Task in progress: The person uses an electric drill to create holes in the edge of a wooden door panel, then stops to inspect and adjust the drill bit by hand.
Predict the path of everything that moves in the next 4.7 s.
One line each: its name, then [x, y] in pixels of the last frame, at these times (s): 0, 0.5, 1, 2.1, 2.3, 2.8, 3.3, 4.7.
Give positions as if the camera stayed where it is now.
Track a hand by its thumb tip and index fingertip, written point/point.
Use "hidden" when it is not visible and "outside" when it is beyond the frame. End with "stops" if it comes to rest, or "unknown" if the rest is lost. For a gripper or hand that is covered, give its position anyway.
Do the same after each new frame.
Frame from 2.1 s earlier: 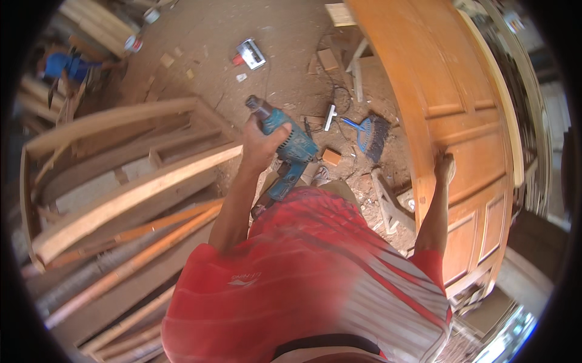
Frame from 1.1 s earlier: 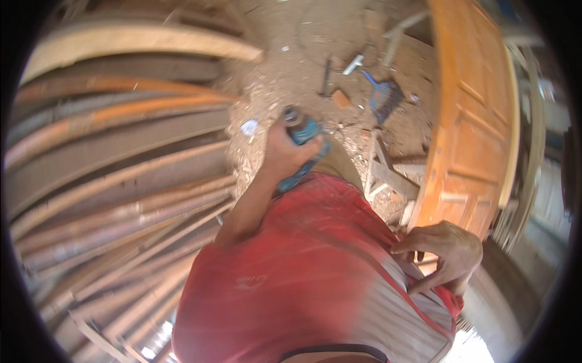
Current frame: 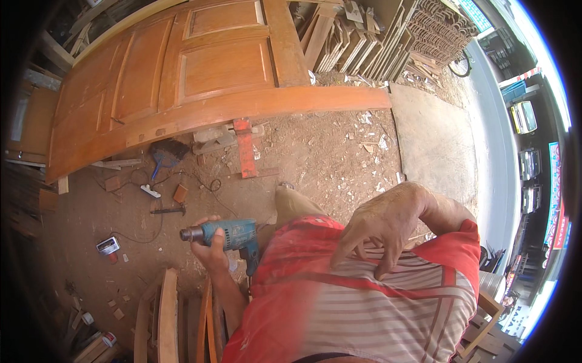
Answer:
teal electric drill: [229, 235] [295, 165] [357, 145] [356, 112] [357, 115] [362, 109] [366, 96] [397, 131]
left hand: [218, 231]/[204, 219] [271, 157]/[268, 142] [344, 129]/[341, 124] [339, 100]/[339, 106] [340, 103]/[338, 111] [344, 100]/[341, 106] [348, 86]/[343, 93] [399, 122]/[386, 118]
right hand: [382, 281]/[332, 267] [456, 160]/[419, 155] [469, 152]/[443, 142] [353, 19]/[352, 21] [350, 16]/[350, 19] [349, 25]/[351, 23] [354, 24]/[355, 24] [385, 103]/[383, 101]

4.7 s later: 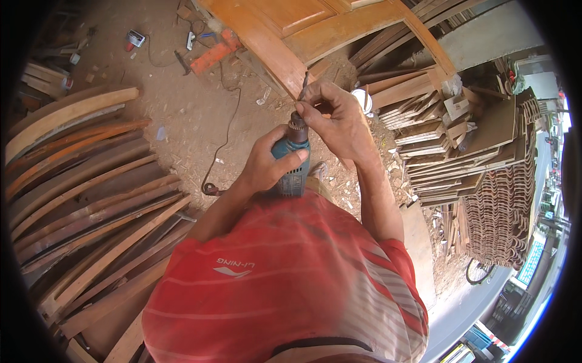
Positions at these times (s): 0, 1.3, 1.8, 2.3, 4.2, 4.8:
teal electric drill: [293, 163] [340, 170] [347, 166] [328, 148] [275, 84] [269, 76]
metal twist drill bit: [304, 88] hidden hidden hidden [239, 14] [233, 12]
left hand: [304, 158]/[302, 141] [353, 131]/[351, 134] [373, 108]/[376, 122] [359, 85]/[363, 109] [249, 20]/[268, 26] [240, 17]/[265, 18]
right hand: [301, 108]/[304, 106] [355, 111]/[353, 108] [384, 107]/[382, 110] [360, 78]/[360, 83] [279, 122]/[264, 108] [256, 117]/[258, 97]

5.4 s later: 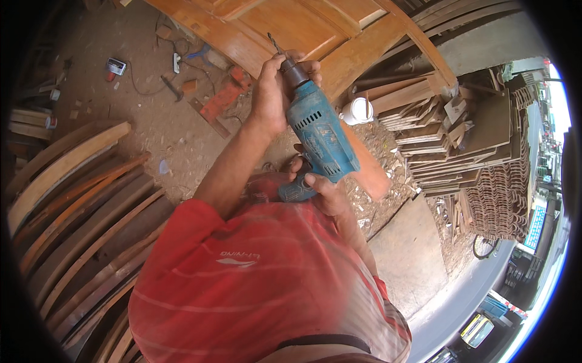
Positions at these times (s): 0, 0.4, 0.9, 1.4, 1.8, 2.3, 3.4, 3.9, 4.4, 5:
teal electric drill: [316, 127] [323, 103] [314, 89] [306, 83] [304, 82] [309, 79] [309, 78] [305, 76] [302, 77] [297, 78]
metal twist drill bit: [275, 44] [273, 30] [264, 23] [273, 8] [279, 3] [278, 2] [280, 6] [277, 5] [273, 5] [269, 4]
left hand: [275, 54]/[299, 56] [280, 35]/[293, 41] [273, 24]/[291, 31] [284, 11]/[293, 22] [289, 7]/[294, 19] [287, 5]/[299, 16] [283, 8]/[301, 18] [279, 8]/[299, 16] [276, 7]/[298, 13] [270, 7]/[293, 13]
right hand: [307, 177]/[300, 147] [319, 147]/[307, 122] [306, 130]/[303, 114] [290, 122]/[290, 110] [283, 122]/[283, 113] [289, 118]/[289, 108] [289, 115]/[292, 100] [288, 109]/[288, 102] [286, 110]/[286, 101] [283, 112]/[282, 104]

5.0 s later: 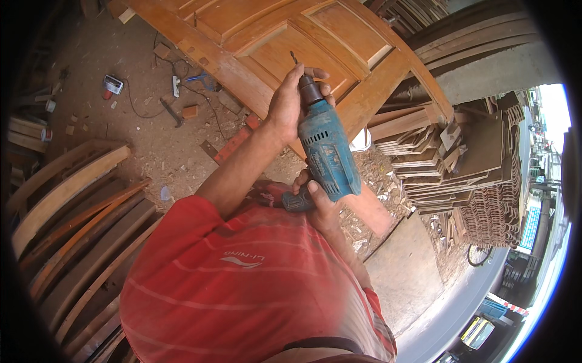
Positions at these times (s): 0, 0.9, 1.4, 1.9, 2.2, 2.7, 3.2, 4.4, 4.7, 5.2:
teal electric drill: [325, 149] [321, 152] [323, 153] [324, 156] [325, 164] [332, 177] [332, 182] [322, 183] [314, 168] [324, 175]
metal twist drill bit: [296, 62] [292, 61] [293, 62] [295, 65] [294, 73] [307, 101] [310, 97] [303, 99] [282, 74] [301, 80]
left hand: [298, 65]/[322, 76] [295, 66]/[318, 77] [297, 65]/[321, 76] [297, 68]/[325, 76] [296, 76]/[330, 82] [310, 107]/[347, 104] [311, 106]/[348, 106] [301, 106]/[341, 102] [291, 76]/[318, 80] [316, 85]/[329, 93]
right hand: [312, 182]/[307, 169] [308, 186]/[303, 172] [307, 189]/[305, 167] [311, 192]/[306, 166] [316, 197]/[308, 173] [319, 206]/[309, 188] [319, 209]/[308, 193] [310, 211]/[300, 195] [303, 207]/[301, 185] [305, 209]/[304, 190]

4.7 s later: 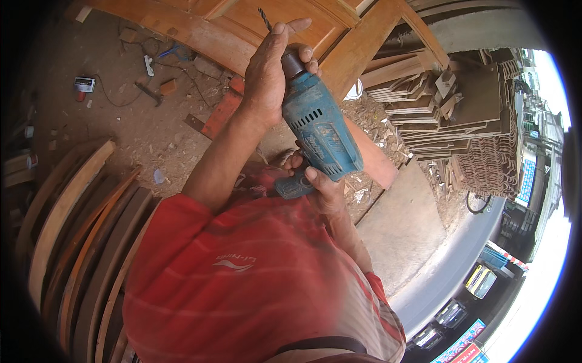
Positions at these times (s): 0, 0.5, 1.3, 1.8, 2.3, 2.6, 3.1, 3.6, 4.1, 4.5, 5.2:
teal electric drill: [318, 125] [329, 132] [343, 129] [339, 122] [335, 126] [336, 125] [346, 133] [347, 132] [344, 130] [344, 134] [346, 144]
metal twist drill bit: [267, 24] [291, 28] [301, 27] [299, 22] [299, 19] [300, 26] [320, 31] [315, 35] [308, 31] [309, 35] [319, 45]
left hand: [279, 24]/[311, 27] [310, 32]/[325, 40] [304, 27]/[336, 40] [304, 21]/[331, 35] [304, 18]/[326, 36] [296, 29]/[327, 38] [317, 39]/[342, 52] [306, 23]/[346, 45] [298, 22]/[335, 42] [297, 28]/[336, 46] [305, 41]/[350, 58]
right hand: [310, 170]/[302, 145] [312, 172]/[307, 150] [331, 164]/[323, 140] [323, 160]/[318, 137] [317, 163]/[311, 142] [324, 163]/[313, 142] [334, 171]/[317, 143] [335, 175]/[318, 145] [326, 173]/[315, 144] [328, 174]/[315, 146] [328, 180]/[316, 152]

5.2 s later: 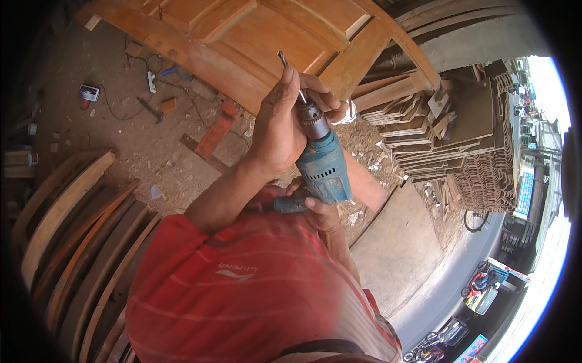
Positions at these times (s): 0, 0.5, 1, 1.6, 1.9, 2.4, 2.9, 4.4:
teal electric drill: [322, 167] [310, 154] [313, 164] [321, 171] [320, 169] [318, 176] [319, 175] [325, 174]
metal twist drill bit: [290, 74] [272, 63] [278, 69] [297, 72] [297, 71] [297, 75] [300, 73] [303, 73]
left hand: [277, 71]/[320, 84] [284, 63]/[300, 72] [294, 70]/[311, 82] [326, 79]/[331, 97] [326, 79]/[327, 96] [335, 94]/[331, 99] [336, 95]/[334, 103] [317, 84]/[340, 89]
right hand: [308, 202]/[298, 175] [305, 195]/[293, 169] [322, 210]/[295, 170] [331, 228]/[301, 174] [315, 221]/[298, 177] [296, 222]/[293, 182] [296, 217]/[293, 180] [309, 217]/[301, 173]

